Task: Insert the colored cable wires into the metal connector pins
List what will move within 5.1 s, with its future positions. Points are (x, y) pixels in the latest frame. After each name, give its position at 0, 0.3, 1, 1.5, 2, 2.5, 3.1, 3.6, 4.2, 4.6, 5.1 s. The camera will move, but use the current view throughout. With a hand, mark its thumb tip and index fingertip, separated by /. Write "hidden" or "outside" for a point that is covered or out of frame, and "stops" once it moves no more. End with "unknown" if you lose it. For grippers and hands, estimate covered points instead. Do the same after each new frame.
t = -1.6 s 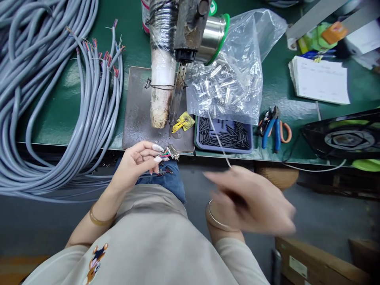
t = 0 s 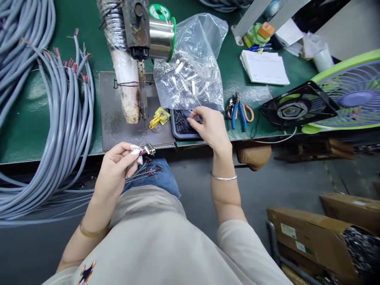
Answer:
grey cable with metal connector: (147, 150) (153, 153) (151, 161) (150, 162) (146, 153) (145, 150) (144, 136) (143, 132) stops
thin solder wire: (188, 117) (190, 114) (173, 123) (162, 129) (166, 130) (163, 124) (160, 118) hidden hidden hidden hidden
small black sleeve: (189, 120) (201, 127) (156, 153) (150, 159) hidden hidden hidden hidden hidden hidden hidden
left hand: (142, 152)/(138, 153) (151, 154)/(147, 155) (152, 163)/(148, 162) (150, 164)/(148, 158) (141, 152)/(145, 156) (149, 157)/(147, 158) (146, 142)/(141, 143) (145, 137)/(142, 139) stops
right hand: (191, 118)/(191, 120) (197, 129)/(196, 129) (157, 150)/(157, 155) (150, 158)/(150, 162) (168, 154)/(163, 149) (154, 152)/(151, 155) (160, 142)/(161, 142) (158, 139)/(161, 143) (156, 139)/(157, 142) (153, 134)/(151, 136) (152, 136)/(152, 139)

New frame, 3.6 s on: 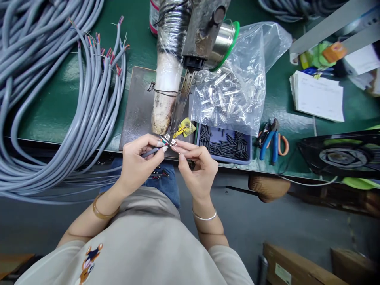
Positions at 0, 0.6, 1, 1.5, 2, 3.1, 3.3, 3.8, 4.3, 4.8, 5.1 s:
right hand: (179, 154)/(182, 160) (177, 153)/(178, 157) (176, 149)/(174, 151) (174, 150)/(174, 154) (174, 150)/(174, 155) (172, 155)/(171, 159) (171, 152)/(170, 156) (174, 149)/(173, 152) (171, 150)/(168, 152) (171, 151)/(172, 156) (172, 153)/(173, 158)

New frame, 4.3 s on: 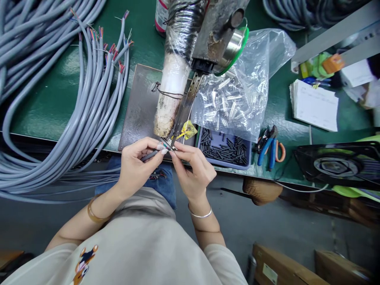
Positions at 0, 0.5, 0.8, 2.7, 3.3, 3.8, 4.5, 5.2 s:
grey cable with loose colored wires: hidden hidden hidden hidden (67, 166) (166, 183) (168, 175) (154, 179)
thin solder wire: (187, 131) (187, 131) (189, 130) hidden hidden (257, 193) hidden hidden
left hand: (168, 150)/(164, 152) (166, 150)/(162, 153) (166, 153)/(163, 155) (114, 123)/(80, 89) (78, 162)/(77, 148) (186, 224)/(189, 202) (171, 180)/(170, 174) (161, 183)/(152, 181)

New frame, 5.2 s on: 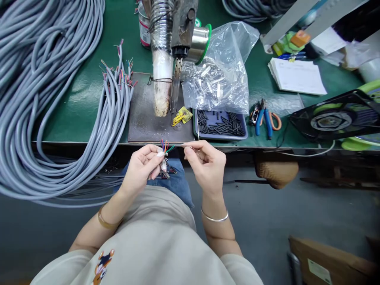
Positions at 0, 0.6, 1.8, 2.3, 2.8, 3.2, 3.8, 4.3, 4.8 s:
grey cable with loose colored wires: (163, 154) (164, 144) (164, 147) (167, 147) (168, 150) (167, 149) (167, 153) stops
left hand: (169, 153)/(162, 158) (169, 152)/(164, 150) (167, 148)/(165, 146) (169, 148)/(167, 150) (172, 151)/(168, 152) (172, 150)/(167, 151) (171, 154)/(171, 154) stops
right hand: (183, 148)/(180, 151) (182, 145)/(177, 139) (170, 155)/(171, 152) (173, 146)/(172, 150) (175, 147)/(173, 149) (175, 149)/(171, 150) (174, 150)/(172, 152) stops

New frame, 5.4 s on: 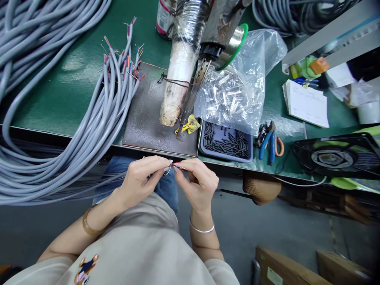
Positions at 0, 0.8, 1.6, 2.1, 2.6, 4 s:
grey cable with loose colored wires: (167, 168) (169, 169) (168, 165) (167, 168) (161, 163) (159, 162)
left hand: (165, 168)/(174, 168) (174, 171)/(173, 173) (174, 167)/(176, 168) (170, 170)/(167, 172) (166, 163)/(160, 166) (163, 162)/(160, 162)
right hand: (174, 165)/(172, 167) (174, 168)/(173, 170) (176, 166)/(172, 166) (180, 159)/(175, 167) (174, 166)/(169, 160) (180, 173)/(174, 165)

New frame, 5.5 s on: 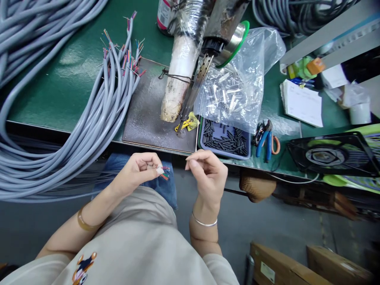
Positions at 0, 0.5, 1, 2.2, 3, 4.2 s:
grey cable with loose colored wires: (160, 169) (159, 165) (161, 169) (125, 176) (149, 160) (151, 159)
thin solder wire: (197, 138) (194, 138) (192, 137) (214, 148) hidden hidden
left hand: (167, 171)/(159, 174) (165, 164)/(159, 169) (170, 169)/(160, 173) (125, 176)/(122, 178) (156, 159)/(146, 164) (159, 159)/(150, 160)
right hand: (185, 161)/(180, 162) (169, 166)/(167, 170) (166, 166)/(164, 168) (195, 183)/(198, 171) (174, 162)/(172, 166) (239, 124)/(236, 127)

